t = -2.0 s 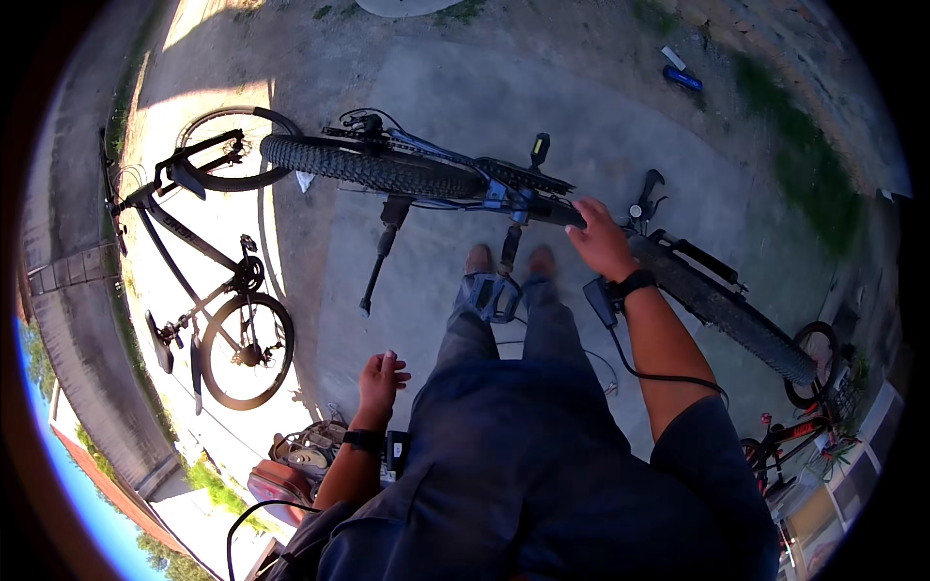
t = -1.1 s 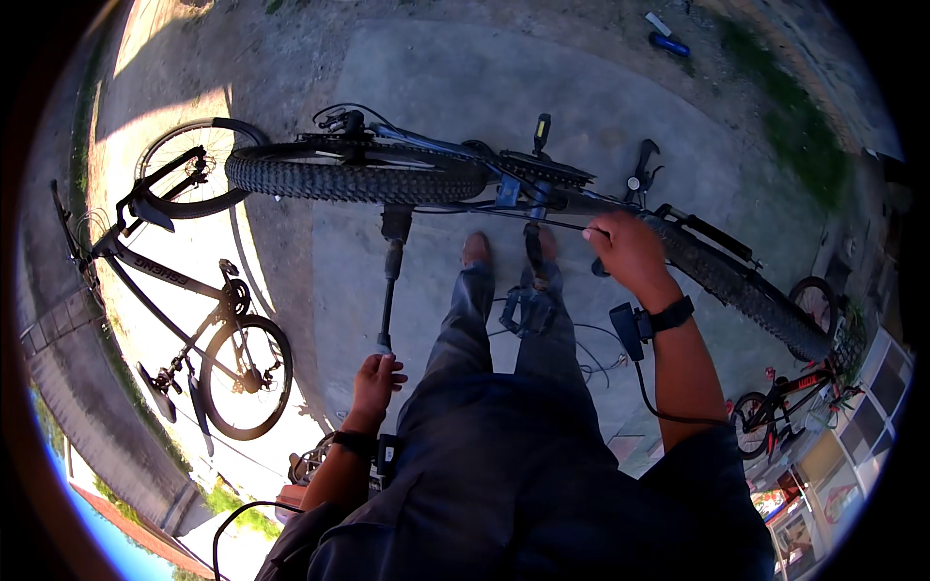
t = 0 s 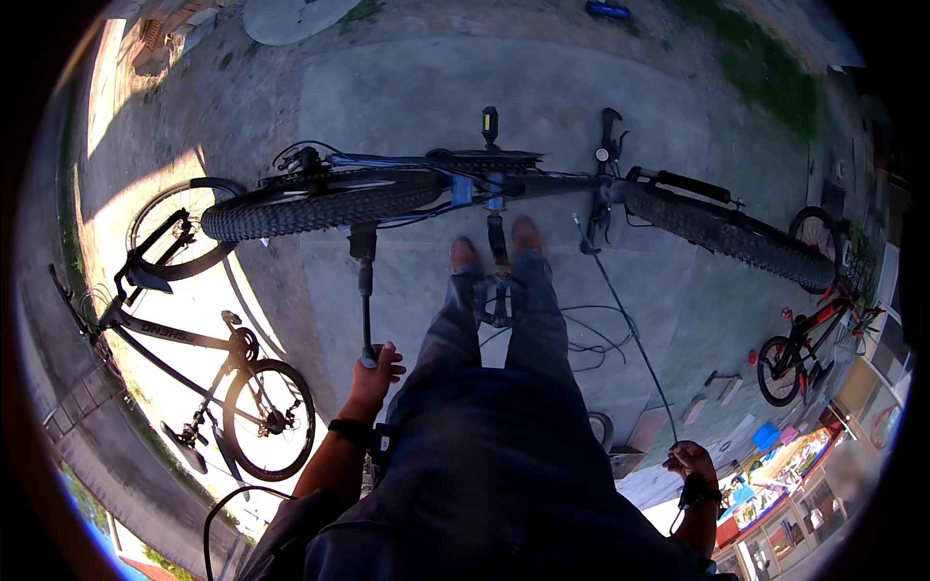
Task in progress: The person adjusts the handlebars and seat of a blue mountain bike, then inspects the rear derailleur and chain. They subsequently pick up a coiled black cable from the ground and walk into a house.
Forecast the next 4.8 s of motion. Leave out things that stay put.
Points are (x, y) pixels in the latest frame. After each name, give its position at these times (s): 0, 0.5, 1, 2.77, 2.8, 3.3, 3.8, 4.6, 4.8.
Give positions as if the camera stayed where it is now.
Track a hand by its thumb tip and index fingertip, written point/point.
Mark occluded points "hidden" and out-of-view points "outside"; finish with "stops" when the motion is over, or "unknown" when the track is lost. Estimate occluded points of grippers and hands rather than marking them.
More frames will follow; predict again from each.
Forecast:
blue mountain bike: (487, 186) (487, 186) (487, 186) (505, 197) (505, 198) (497, 187) (496, 186) (472, 202) (464, 190)
thin black cable: (628, 322) (624, 393) (555, 264) stops
left hand: (389, 344)/(393, 351) (390, 345)/(395, 352) (397, 346)/(400, 353) (377, 289)/(350, 282) (376, 288)/(351, 281) (373, 291)/(352, 278) (366, 289)/(349, 272) (313, 266)/(309, 262) (308, 232)/(306, 231)
right hand: (676, 449)/(674, 450) (670, 449)/(671, 449) (647, 364)/(656, 350) (551, 195)/(555, 176) (553, 195)/(556, 176) (562, 194)/(562, 176) (568, 196)/(568, 184) (566, 223)/(562, 207) (560, 210)/(558, 196)

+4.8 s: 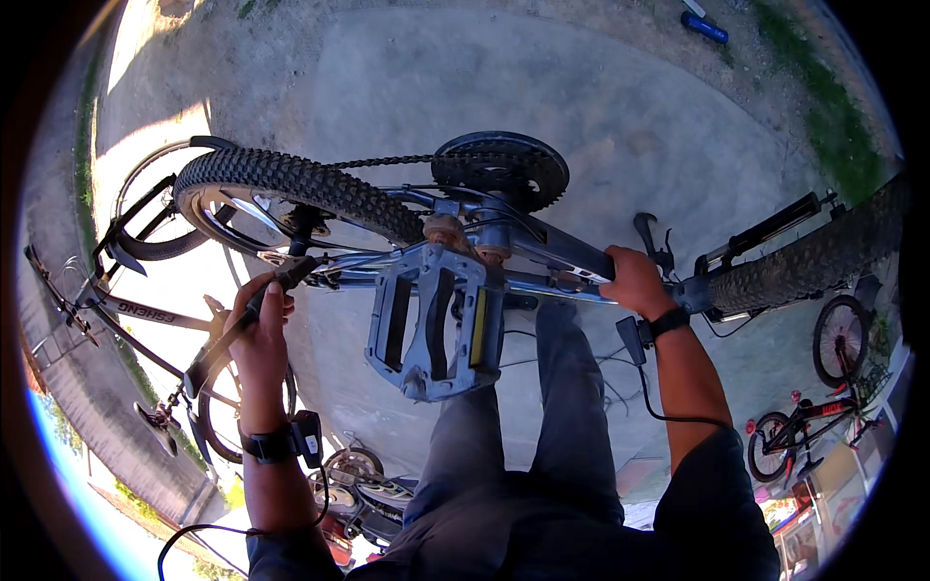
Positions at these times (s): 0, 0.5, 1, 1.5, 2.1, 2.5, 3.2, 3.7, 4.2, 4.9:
blue mountain bike: (491, 254) (482, 206) (477, 200) (478, 207) (481, 195) (470, 193) (493, 83) (487, 55) (495, 53) (515, 59)
left hand: (270, 286)/(273, 277) (283, 176)/(287, 184) (304, 182)/(305, 186) (414, 341)/(403, 342) (383, 392)/(361, 359) (339, 360)/(317, 333) (215, 26)/(208, 10) outside outside outside
right hand: (607, 283)/(607, 262) (591, 232)/(595, 209) (580, 212)/(586, 188) (573, 227)/(584, 212) (584, 229)/(593, 216) (604, 207)/(624, 188) (641, 283)/(664, 244) (714, 333)/(730, 306) (716, 348)/(731, 322) (852, 344)/(850, 308)

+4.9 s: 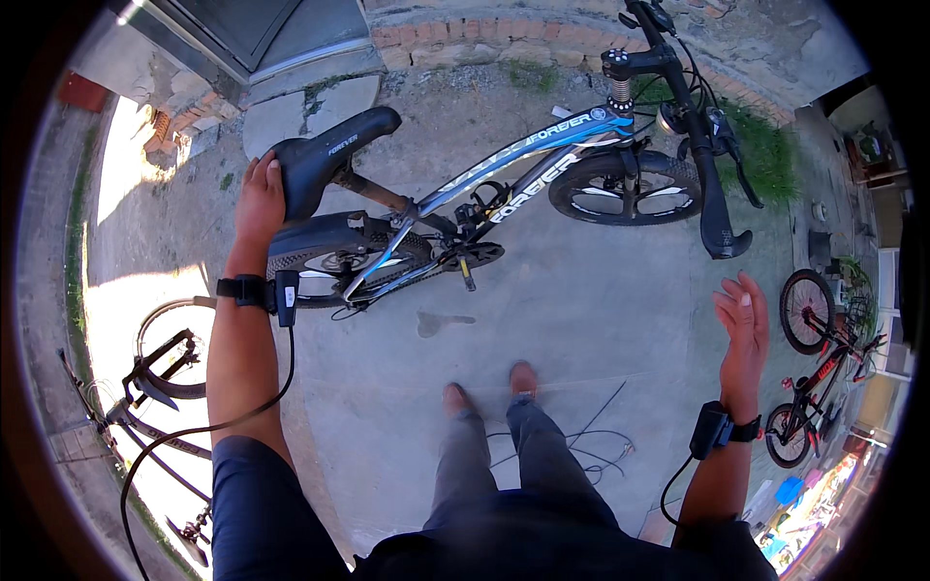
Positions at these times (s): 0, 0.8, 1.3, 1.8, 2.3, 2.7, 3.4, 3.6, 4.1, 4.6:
left hand: (274, 164)/(273, 151) (279, 171)/(276, 159) (548, 189)/(554, 140) (362, 147)/(328, 131) (239, 232)/(229, 234) (273, 215)/(270, 201) (264, 209)/(259, 202) (321, 177)/(282, 165) (351, 157)/(323, 130) (399, 167)/(393, 118)
right hand: (745, 297)/(741, 278) (692, 234)/(721, 191) (695, 243)/(719, 192) (702, 245)/(722, 197) (709, 246)/(728, 206) (711, 239)/(731, 200) (711, 241)/(732, 205) (712, 240)/(732, 202) (708, 241)/(729, 200) (707, 249)/(727, 207)

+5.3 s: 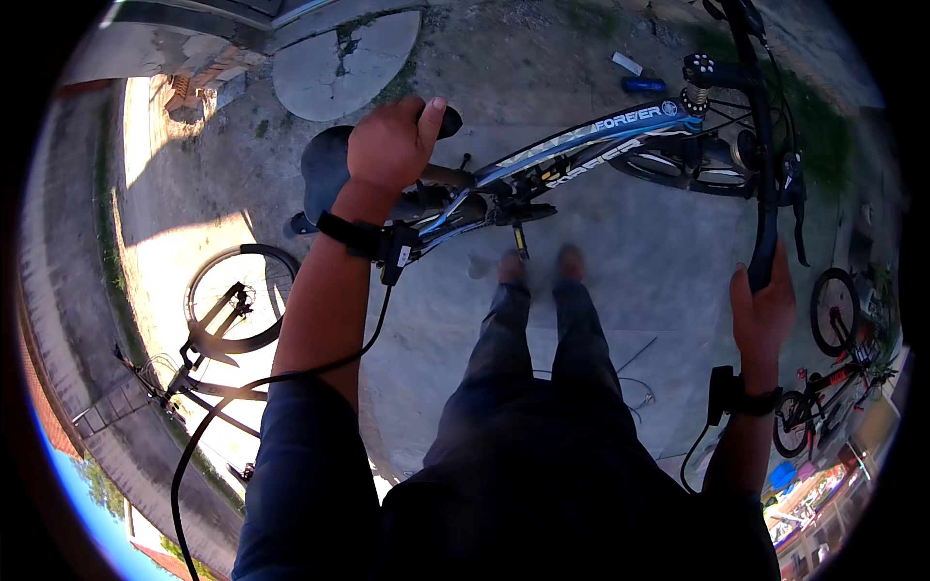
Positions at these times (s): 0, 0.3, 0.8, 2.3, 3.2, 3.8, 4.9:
left hand: (447, 108)/(421, 118) (363, 108)/(365, 99) (450, 366)/(440, 373) (477, 464)/(474, 464) (517, 477)/(513, 478) stops
right hand: (746, 270)/(777, 235) (744, 265)/(776, 231) (735, 244)/(772, 216) (652, 420)/(653, 411) (681, 413)/(679, 405) stops

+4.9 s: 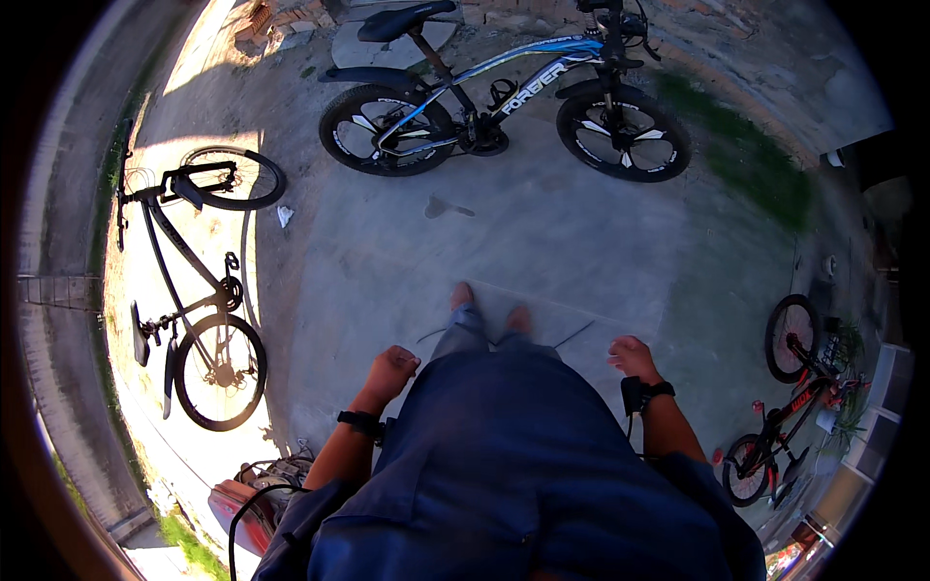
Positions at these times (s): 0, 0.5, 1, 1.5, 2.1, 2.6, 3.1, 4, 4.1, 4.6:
blue mountain bike: (484, 99) (484, 99) (484, 99) (484, 99) (484, 99) (498, 79) (496, 83) (499, 74) stops
left hand: (417, 360)/(410, 363) (413, 356)/(407, 359) (404, 352)/(402, 350) (428, 281)/(422, 286) (529, 106)/(521, 120) (613, 80)/(604, 90) (610, 93)/(608, 96) (622, 77)/(610, 87) stops
right hand: (613, 345)/(611, 343) (610, 342)/(609, 341) (612, 335)/(610, 334) (666, 258)/(664, 255) (666, 83)/(676, 75) (635, 60)/(655, 49) stops

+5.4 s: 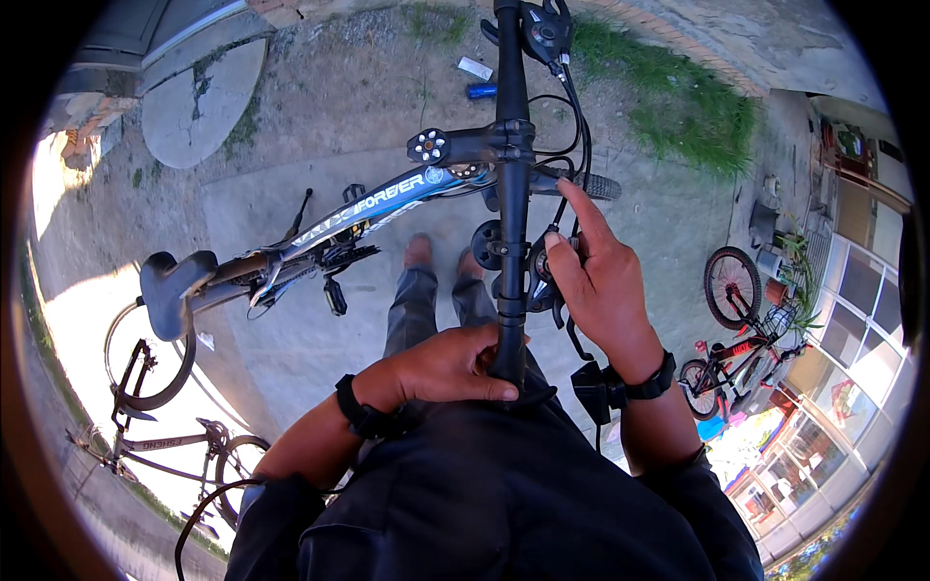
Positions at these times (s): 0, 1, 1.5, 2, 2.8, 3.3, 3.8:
left hand: (514, 396)/(520, 342) (515, 396)/(523, 338) (515, 393)/(514, 348) (516, 390)/(510, 349) (523, 365)/(501, 323) (549, 322)/(490, 266) (543, 315)/(489, 258)
right hand: (553, 245)/(568, 190) (548, 258)/(572, 182) (570, 233)/(575, 175) (544, 324)/(588, 231) (560, 319)/(588, 244) (573, 319)/(557, 288) (572, 320)/(556, 288)

